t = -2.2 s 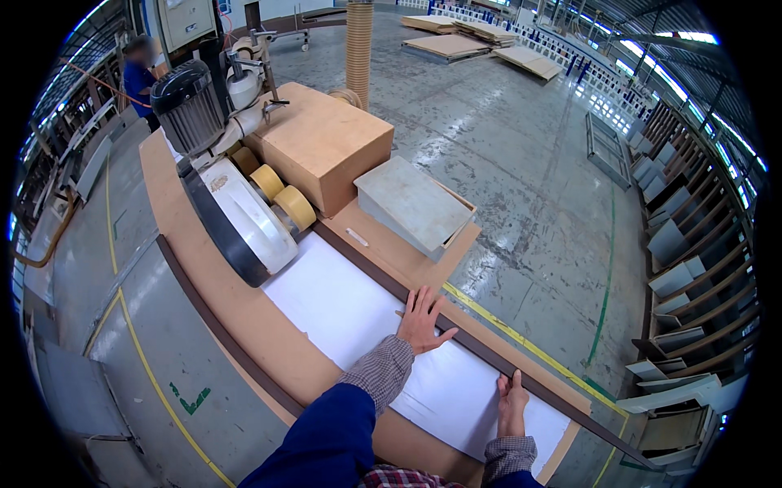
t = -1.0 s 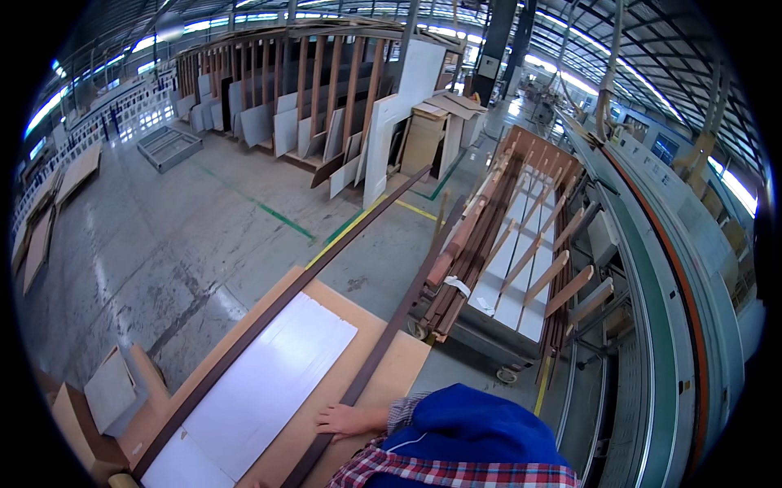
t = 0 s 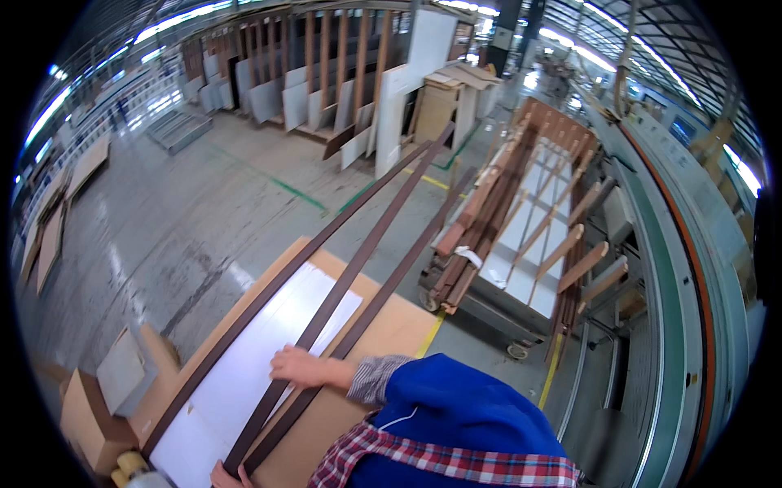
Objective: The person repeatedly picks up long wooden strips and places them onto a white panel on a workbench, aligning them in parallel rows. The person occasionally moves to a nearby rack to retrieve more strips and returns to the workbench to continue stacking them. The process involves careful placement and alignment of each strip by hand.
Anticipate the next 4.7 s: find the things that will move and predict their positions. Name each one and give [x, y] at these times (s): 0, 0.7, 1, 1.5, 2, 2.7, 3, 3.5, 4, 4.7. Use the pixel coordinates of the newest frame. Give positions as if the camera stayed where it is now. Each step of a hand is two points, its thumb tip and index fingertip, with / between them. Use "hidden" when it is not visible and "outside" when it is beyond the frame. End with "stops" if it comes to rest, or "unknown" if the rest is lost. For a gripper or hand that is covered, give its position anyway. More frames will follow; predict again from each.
long dark brown wooden strip: [315, 327] [304, 365] [283, 381] [264, 396] [253, 402] [259, 394] [256, 396] [258, 395] [273, 384] [256, 397]
left hand: [236, 467]/[215, 461] [245, 474]/[223, 473] [272, 432]/[250, 431] [276, 413]/[251, 405] [256, 420]/[226, 426] [253, 423]/[225, 429] unknown
right hand: [292, 390]/[278, 379] [326, 339]/[323, 321] [331, 311]/[354, 284] [343, 286]/[365, 266] stops

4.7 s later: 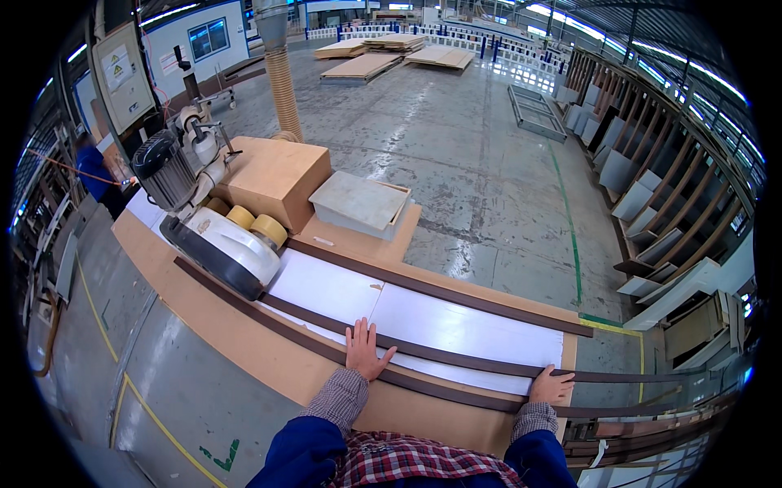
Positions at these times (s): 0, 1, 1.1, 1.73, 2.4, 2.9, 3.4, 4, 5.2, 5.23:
long dark brown wooden strip: [442, 356] [440, 356] [440, 356] [442, 356] [441, 357] [441, 356] [449, 352] [464, 332] stops
right hand: [552, 368]/[574, 375] [552, 368]/[574, 375] [552, 368]/[574, 375] [552, 368]/[574, 375] [552, 368]/[574, 375] [552, 368]/[574, 375] [559, 361]/[580, 369] [571, 348]/[590, 359] [585, 349]/[587, 359] [586, 350]/[584, 358]

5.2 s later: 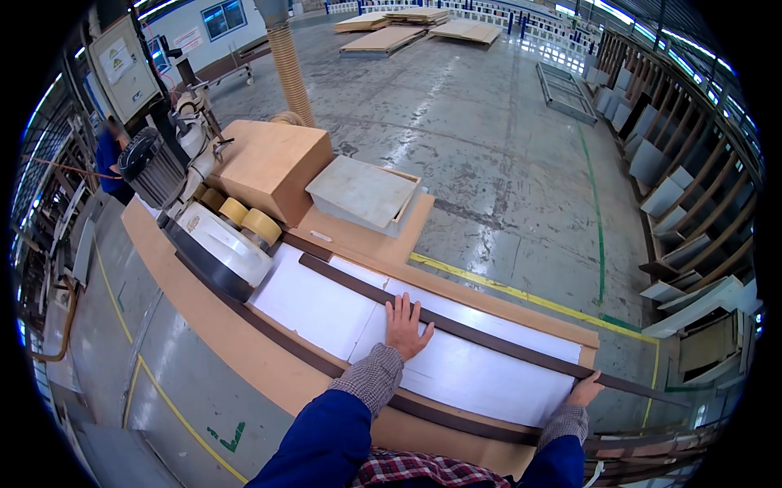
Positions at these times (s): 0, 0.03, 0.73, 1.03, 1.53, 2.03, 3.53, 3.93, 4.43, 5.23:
long dark brown wooden strip: [472, 335] [471, 335] [470, 316] [472, 308] [469, 309] [463, 307] [495, 301] stops
long dark brown wooden strip: [418, 410] [418, 410] [418, 410] [418, 410] [418, 410] [418, 410] [439, 415] [459, 413] [468, 409] [430, 395]
left hand: [430, 326]/[416, 303] [430, 326]/[417, 303] [431, 306]/[411, 284] [431, 297]/[399, 274] [433, 297]/[406, 274] [434, 297]/[411, 275] [407, 366]/[403, 341] [382, 381]/[378, 345] [319, 365]/[315, 325] [303, 353]/[298, 335]
right hand: [599, 370]/[600, 379] [600, 370]/[597, 377] [616, 360]/[611, 357] [614, 345]/[609, 342] [587, 342]/[586, 339] [558, 336]/[554, 334] [436, 418]/[448, 401] [442, 416]/[450, 400] [465, 421]/[473, 405] [513, 414]/[518, 399]

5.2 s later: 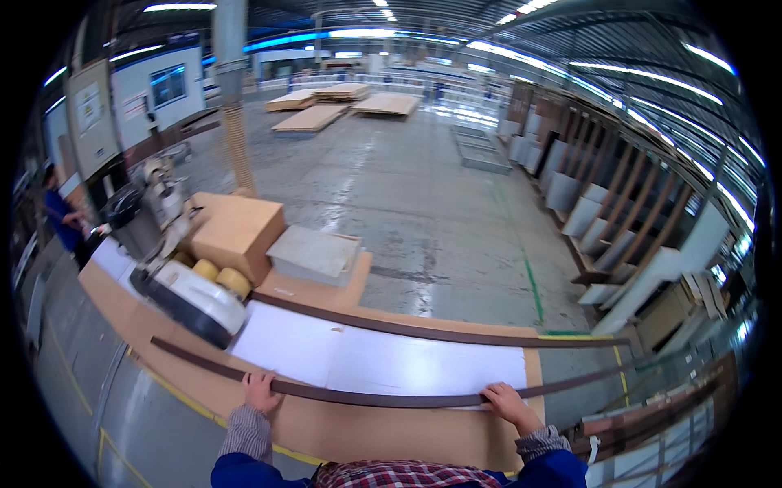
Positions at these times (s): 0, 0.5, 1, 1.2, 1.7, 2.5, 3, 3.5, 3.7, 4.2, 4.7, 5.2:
long dark brown wooden strip: [403, 401] [391, 406] [408, 398] [406, 395] [397, 390] [390, 387] [390, 387] [394, 386] [390, 387] [400, 387] [405, 387] [416, 378]
left hand: [280, 396]/[274, 380] [329, 411]/[319, 398] [385, 409]/[375, 386] [360, 399]/[343, 377] [352, 391]/[331, 370] [345, 386]/[321, 369] [342, 385]/[321, 369] unknown
right hand: [482, 408]/[482, 394] [515, 390]/[533, 385] [524, 382]/[548, 387] [525, 384]/[549, 387] [534, 377]/[552, 386] [530, 377]/[549, 383] [530, 376]/[550, 382] [530, 375]/[552, 380] [531, 375]/[553, 380] [534, 377]/[556, 382] [536, 376]/[557, 385] [543, 373]/[557, 388]

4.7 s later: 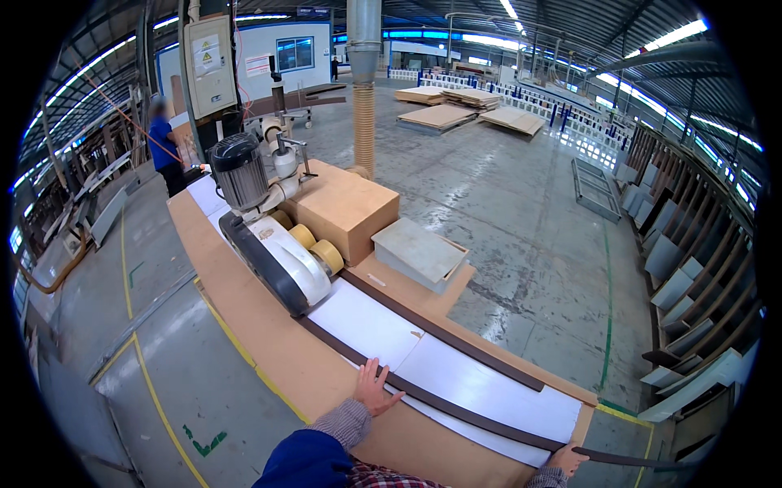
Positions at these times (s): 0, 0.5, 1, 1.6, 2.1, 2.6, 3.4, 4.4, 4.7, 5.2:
long dark brown wooden strip: [457, 411] [470, 409] [474, 404] [473, 403] [471, 403] [472, 403] [492, 403] [482, 381] [477, 378] [519, 388]
left hand: [401, 394]/[386, 367] [425, 392]/[414, 367] [441, 385]/[431, 362] [445, 383]/[436, 361] [444, 382]/[436, 360] [444, 381]/[436, 359] [479, 385]/[474, 362] [469, 349]/[450, 328] [473, 352]/[459, 330] [457, 346]/[452, 329]
right hand: [575, 443]/[589, 458] [584, 442]/[587, 461] [593, 440]/[589, 455] [596, 438]/[584, 453] [595, 437]/[583, 453] [595, 436]/[584, 452] [607, 445]/[605, 443] [592, 410]/[588, 409] [579, 401]/[577, 399] [532, 388]/[527, 397]

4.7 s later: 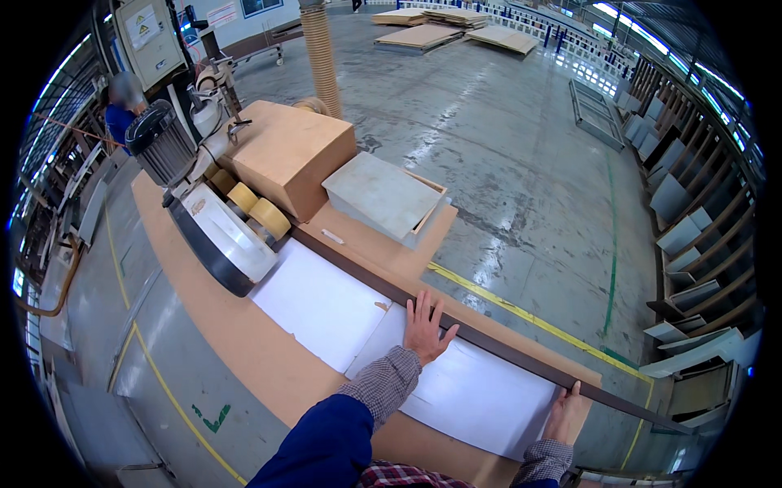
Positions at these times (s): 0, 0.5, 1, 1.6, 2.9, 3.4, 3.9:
long dark brown wooden strip: [469, 334] [514, 357] [579, 392] [560, 375] [625, 408] stops
left hand: [455, 328]/[439, 300] [436, 321]/[429, 299] [444, 318]/[441, 298] [425, 305]/[434, 289] [436, 335]/[452, 322] outside outside
right hand: [581, 382]/[578, 378] [528, 364]/[522, 373] [470, 461]/[459, 466] outside outside outside outside

